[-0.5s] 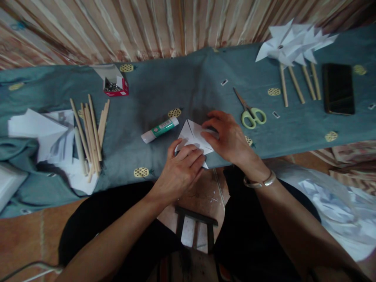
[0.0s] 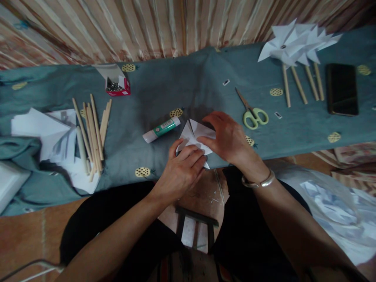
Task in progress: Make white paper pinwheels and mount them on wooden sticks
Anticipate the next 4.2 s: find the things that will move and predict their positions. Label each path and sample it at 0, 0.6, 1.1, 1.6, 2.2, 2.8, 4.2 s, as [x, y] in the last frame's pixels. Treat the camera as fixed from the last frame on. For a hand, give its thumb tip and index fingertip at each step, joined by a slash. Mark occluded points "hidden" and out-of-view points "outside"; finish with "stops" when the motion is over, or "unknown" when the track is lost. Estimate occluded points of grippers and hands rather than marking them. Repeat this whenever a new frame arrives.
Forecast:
white paper pinwheel: [196, 141] [207, 139] [211, 146] [211, 148] [208, 147] [208, 146] [206, 144]
left hand: [205, 166]/[208, 160] [204, 165]/[208, 157] [199, 155]/[205, 150] [201, 154]/[210, 151] [204, 161]/[210, 158] [205, 164]/[212, 161] [207, 165]/[214, 163]
right hand: [200, 137]/[200, 124] [221, 128]/[220, 128] [230, 147]/[224, 145] [226, 160]/[221, 158] [218, 167]/[214, 156] [217, 153]/[212, 150] [215, 153]/[210, 157]

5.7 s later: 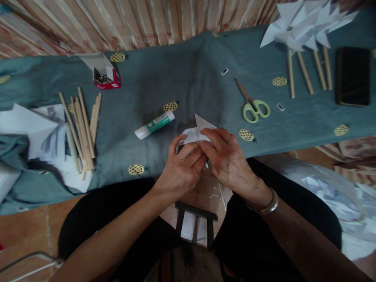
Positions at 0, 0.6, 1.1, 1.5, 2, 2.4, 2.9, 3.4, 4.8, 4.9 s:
white paper pinwheel: [199, 136] [201, 139] [201, 139] [205, 136] [210, 143] stops
left hand: [203, 161]/[209, 160] [204, 162]/[209, 159] [203, 164]/[208, 159] [198, 158]/[206, 153] [195, 150]/[200, 145] [196, 147]/[201, 143] [196, 153]/[209, 150] [197, 154]/[208, 150] [194, 152]/[209, 147] [195, 151]/[209, 148]
right hand: [205, 150]/[197, 151] [220, 139]/[205, 132] [211, 126]/[207, 119] [220, 127]/[217, 121] [231, 147]/[223, 142] [228, 157]/[220, 150] [225, 157]/[218, 155] [218, 150]/[216, 152] stops

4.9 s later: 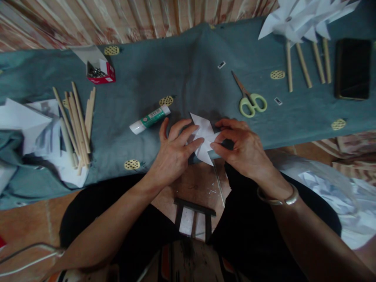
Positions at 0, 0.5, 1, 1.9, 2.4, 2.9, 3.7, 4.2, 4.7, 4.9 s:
white paper pinwheel: [204, 139] [205, 141] [204, 140] [201, 132] [201, 131] [188, 141] [194, 141] stops
left hand: [190, 146]/[205, 143] [198, 146]/[209, 145] [195, 142]/[204, 143] [185, 135]/[199, 126] [188, 149]/[190, 142] [193, 144]/[195, 145] [197, 147]/[197, 146] stops
right hand: [214, 143]/[215, 146] [214, 142]/[215, 146] [216, 144]/[208, 141] [215, 144]/[211, 143] [218, 135]/[218, 136] [205, 156]/[203, 156] [203, 151]/[204, 154] [202, 152]/[206, 156] stops

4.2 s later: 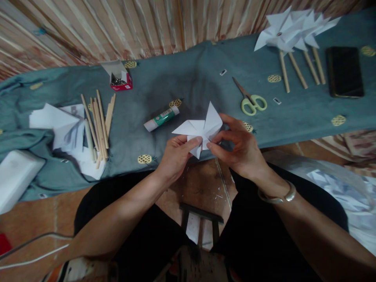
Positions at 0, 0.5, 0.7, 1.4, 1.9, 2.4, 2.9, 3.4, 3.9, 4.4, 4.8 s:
white paper pinwheel: [203, 136] [203, 134] [203, 135] [204, 132] [203, 127] [211, 131] [214, 131] [214, 131] [213, 130] [215, 129] [213, 127]
left hand: [205, 138]/[205, 138] [206, 136]/[204, 137] [206, 136]/[204, 137] [209, 132]/[207, 135] [206, 129]/[204, 133] [215, 134]/[212, 137] [216, 135]/[215, 137] [219, 138]/[218, 137] [219, 137]/[214, 138] [218, 134]/[216, 138] [214, 130]/[212, 135]
right hand: [209, 144]/[212, 148] [208, 145]/[211, 148] [208, 145]/[212, 149] [206, 147]/[207, 147] [219, 137]/[222, 134] [212, 137]/[213, 133] [216, 135]/[217, 134] [215, 133]/[218, 134] [213, 133]/[214, 132] [217, 132]/[218, 128] [218, 131]/[219, 128]

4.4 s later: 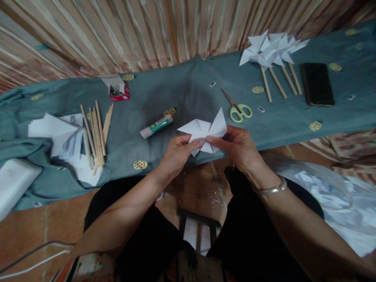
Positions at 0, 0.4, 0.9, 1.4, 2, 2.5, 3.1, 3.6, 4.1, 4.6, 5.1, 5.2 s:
white paper pinwheel: [205, 136] [203, 134] [198, 130] [189, 128] [181, 130] [83, 87] [33, 83] [41, 81] [48, 80] [75, 79] [160, 98] [162, 99]
left hand: [207, 140]/[206, 144] [204, 137]/[203, 141] [198, 132]/[196, 139] [190, 130]/[189, 134] [182, 133]/[184, 135] [85, 88]/[88, 92] [40, 85]/[36, 90] [50, 85]/[46, 92] [53, 82]/[52, 89] [79, 80]/[76, 83] [160, 102]/[158, 104] [163, 101]/[161, 105]
right hand: [206, 139]/[208, 135] [207, 138]/[208, 135] [195, 135]/[200, 131] [186, 134]/[190, 129] [180, 135]/[182, 133] [156, 112]/[155, 115] [104, 89]/[108, 87] unknown

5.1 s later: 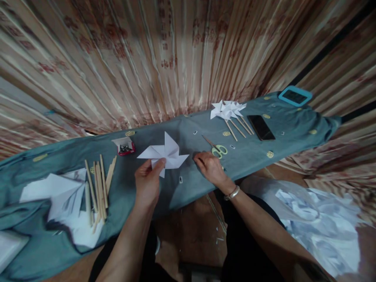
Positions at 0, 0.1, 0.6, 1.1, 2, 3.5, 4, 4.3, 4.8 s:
white paper pinwheel: [165, 156] [167, 156] [173, 157] [176, 158] [176, 158] [202, 167] stops
left hand: [166, 159]/[163, 159] [168, 158]/[166, 159] [175, 159]/[171, 157] [176, 162]/[175, 162] [177, 161]/[175, 161] [202, 170]/[198, 178] [203, 171]/[199, 179] stops
right hand: [195, 159]/[193, 160] [195, 160]/[193, 161] [197, 164]/[194, 166] [197, 166]/[195, 168] [201, 169]/[198, 172] [206, 175]/[204, 176] stops

